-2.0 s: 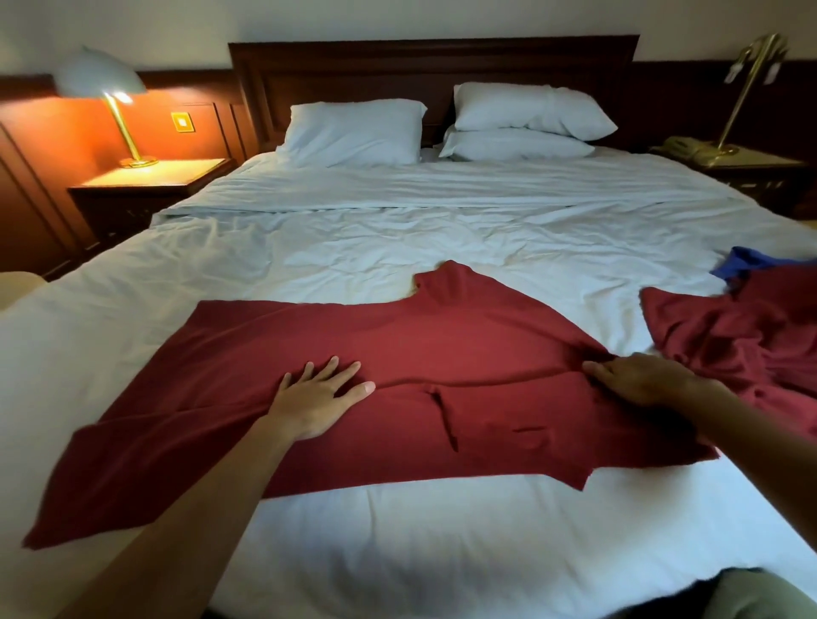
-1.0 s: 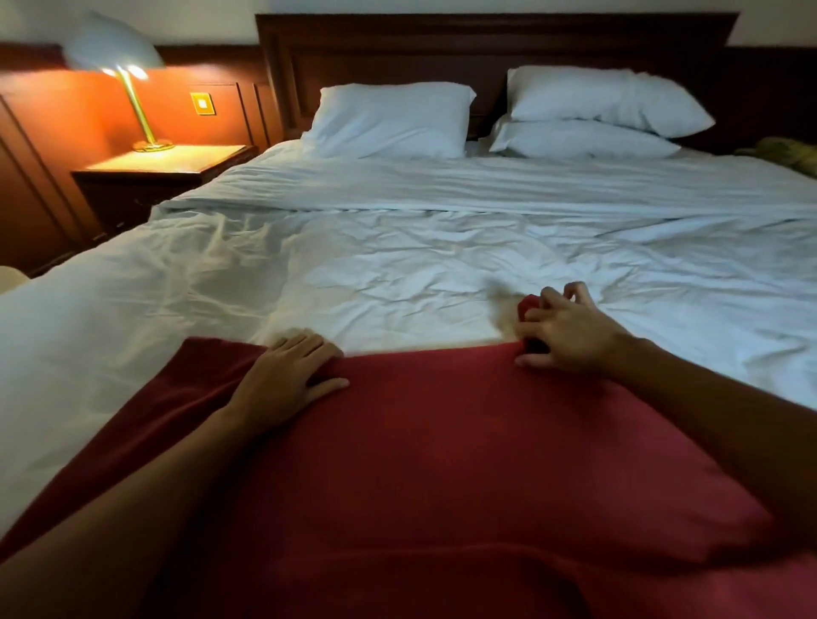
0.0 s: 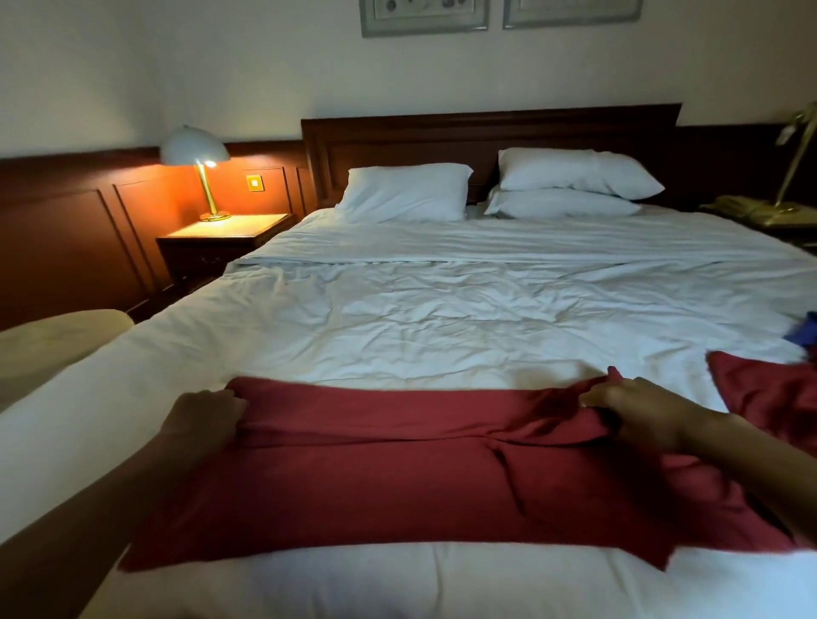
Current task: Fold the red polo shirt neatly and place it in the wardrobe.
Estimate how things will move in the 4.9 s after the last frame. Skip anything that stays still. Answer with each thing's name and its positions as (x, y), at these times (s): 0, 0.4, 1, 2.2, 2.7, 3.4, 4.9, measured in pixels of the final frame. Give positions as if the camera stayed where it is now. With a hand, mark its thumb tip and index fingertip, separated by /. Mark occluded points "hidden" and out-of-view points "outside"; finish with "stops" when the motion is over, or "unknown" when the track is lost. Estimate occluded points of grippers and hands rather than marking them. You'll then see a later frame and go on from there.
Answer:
red polo shirt: (434, 466) (433, 469) (467, 466) (470, 469) (470, 475) (483, 482) (498, 482)
left hand: (236, 418)/(240, 413) (235, 417)/(233, 409) (561, 403)/(552, 405) (527, 409)/(534, 403) (511, 411)/(513, 388) (561, 409)/(549, 397) (586, 398)/(589, 385)
right hand: (609, 428)/(587, 421) (602, 438)/(592, 424) (588, 383)/(576, 352) (585, 388)/(593, 413) (595, 406)/(590, 401) (643, 394)/(636, 388) (628, 419)/(621, 392)

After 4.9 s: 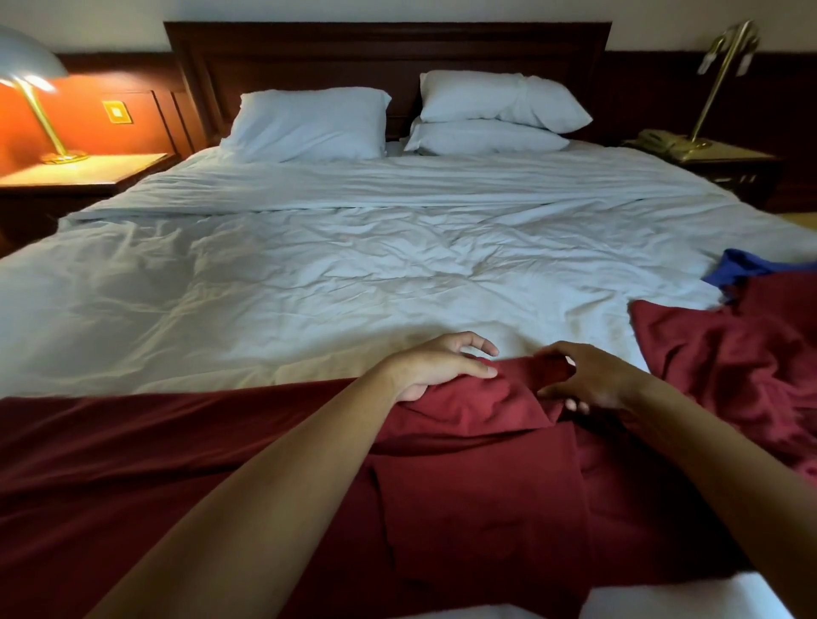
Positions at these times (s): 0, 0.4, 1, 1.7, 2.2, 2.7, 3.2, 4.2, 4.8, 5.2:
red polo shirt: (389, 491) (382, 492) (361, 489) (356, 491) (320, 483) (308, 485) (252, 512) (315, 508) (331, 491) (382, 504)
left hand: (493, 376)/(498, 359) (457, 342)/(417, 359) (397, 389)/(391, 368) (411, 423)/(414, 380) (248, 455)/(254, 415) (238, 447)/(242, 411) (18, 497)/(24, 445) outside outside (185, 428)/(200, 328)
right hand: (541, 397)/(535, 361) (495, 363)/(505, 350) (513, 408)/(481, 379) (467, 401)/(460, 370) (529, 362)/(526, 345) (529, 379)/(541, 382) (217, 513)/(273, 430) (165, 516)/(212, 440) (181, 505)/(218, 444) (333, 413)/(338, 393)

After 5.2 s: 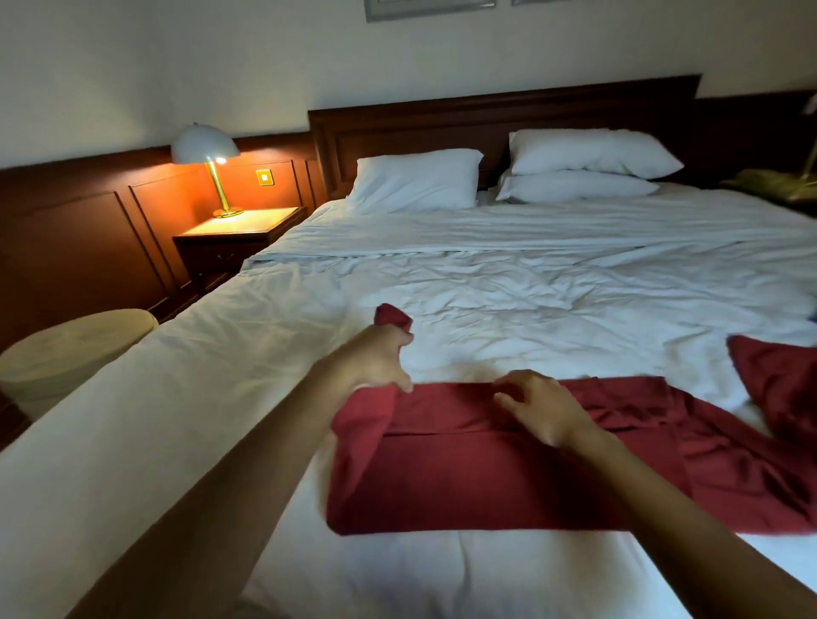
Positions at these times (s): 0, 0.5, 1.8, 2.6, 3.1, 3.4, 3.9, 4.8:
red polo shirt: (536, 459) (558, 460) (537, 464) (572, 458) (583, 451) (563, 460) (559, 457) (459, 451)
left hand: (416, 391)/(412, 334) (462, 449)/(446, 403) (417, 408)/(410, 385) (429, 408)/(413, 395) (473, 491)/(459, 420) (466, 459)/(455, 417) (465, 438)/(452, 408) (346, 365)/(393, 376)
right hand: (495, 397)/(492, 386) (550, 430)/(541, 408) (482, 384)/(470, 374) (455, 452)/(475, 431) (501, 466)/(495, 439) (538, 448)/(538, 443) (629, 386)/(660, 399) (439, 366)/(434, 329)

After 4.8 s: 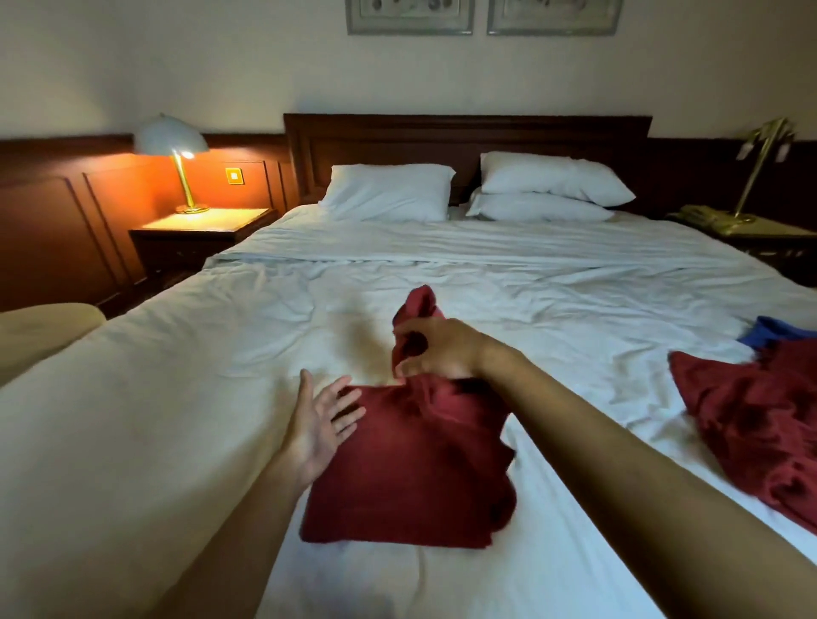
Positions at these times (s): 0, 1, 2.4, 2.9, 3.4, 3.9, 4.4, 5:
red polo shirt: (415, 453) (388, 473) (466, 445) (468, 461) stops
left hand: (306, 366)/(354, 379) (366, 408)/(355, 387) (420, 411)/(362, 402) (397, 433)/(370, 439) (376, 423)/(373, 425) (380, 424)/(373, 427) (388, 437)/(377, 449) (384, 460)/(368, 444)
right hand: (399, 368)/(396, 332) (407, 454)/(400, 424) (534, 446)/(546, 448) (536, 466)/(565, 483) (536, 461)/(554, 447) (531, 471)/(566, 479) (549, 471)/(578, 488) (572, 462)/(566, 450)

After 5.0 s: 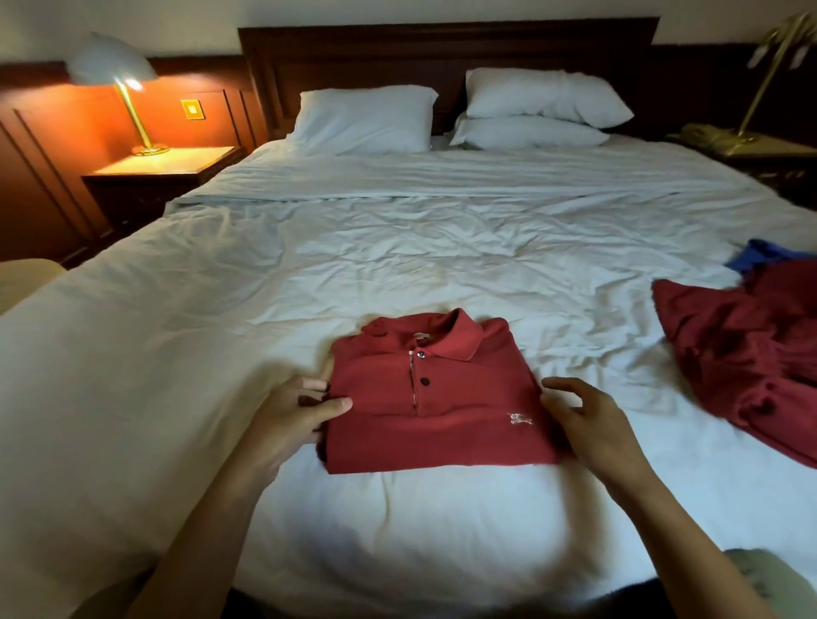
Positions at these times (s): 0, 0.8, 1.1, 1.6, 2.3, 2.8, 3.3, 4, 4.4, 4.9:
red polo shirt: (434, 397) (429, 412) (434, 411) (438, 417) (435, 419) (435, 417) (436, 421) (442, 419) (441, 413) (443, 408)
left hand: (349, 402)/(334, 386) (345, 452)/(345, 426) (358, 359)/(330, 352) (378, 324)/(374, 334) (401, 362)/(402, 342) (380, 334)/(377, 350) (386, 341)/(370, 326) (406, 329)/(395, 322) (392, 305)/(383, 311) (388, 326)/(385, 335)
right hand: (542, 394)/(536, 383) (530, 442)/(526, 417) (524, 375)/(537, 349) (502, 331)/(510, 339) (450, 359)/(460, 330) (454, 357)/(464, 333) (462, 325)/(474, 325) (453, 320)/(465, 318) (476, 310)/(483, 322) (473, 312)/(483, 332)

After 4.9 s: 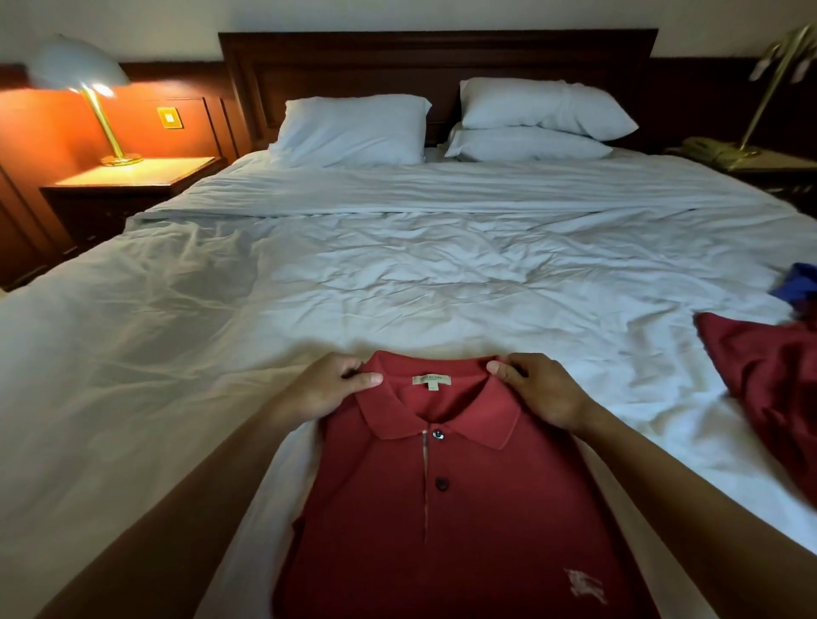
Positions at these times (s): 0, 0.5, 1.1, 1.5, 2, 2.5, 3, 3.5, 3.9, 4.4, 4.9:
red polo shirt: (453, 495) (454, 511) (448, 509) (449, 503) (445, 509) (448, 513) (449, 520) (451, 521) (451, 526) (449, 525) (450, 518)
left hand: (380, 380)/(376, 392) (380, 400)/(366, 365) (362, 417)/(328, 422) (349, 384)/(348, 382) (346, 402)/(342, 409) (365, 374)/(343, 348) (406, 510)/(386, 427) (329, 481)/(325, 490) (317, 503)/(309, 523) (308, 497)/(307, 534) (309, 510)/(295, 553)
right hand: (488, 364)/(502, 390) (476, 435)/(463, 384) (392, 539)/(368, 532) (357, 570)/(317, 545) (417, 505)/(395, 483) (510, 506)/(490, 438) (486, 537)/(472, 452) (561, 523)/(575, 492) (586, 538)/(622, 592) (600, 538)/(619, 574) (614, 579)/(622, 590)

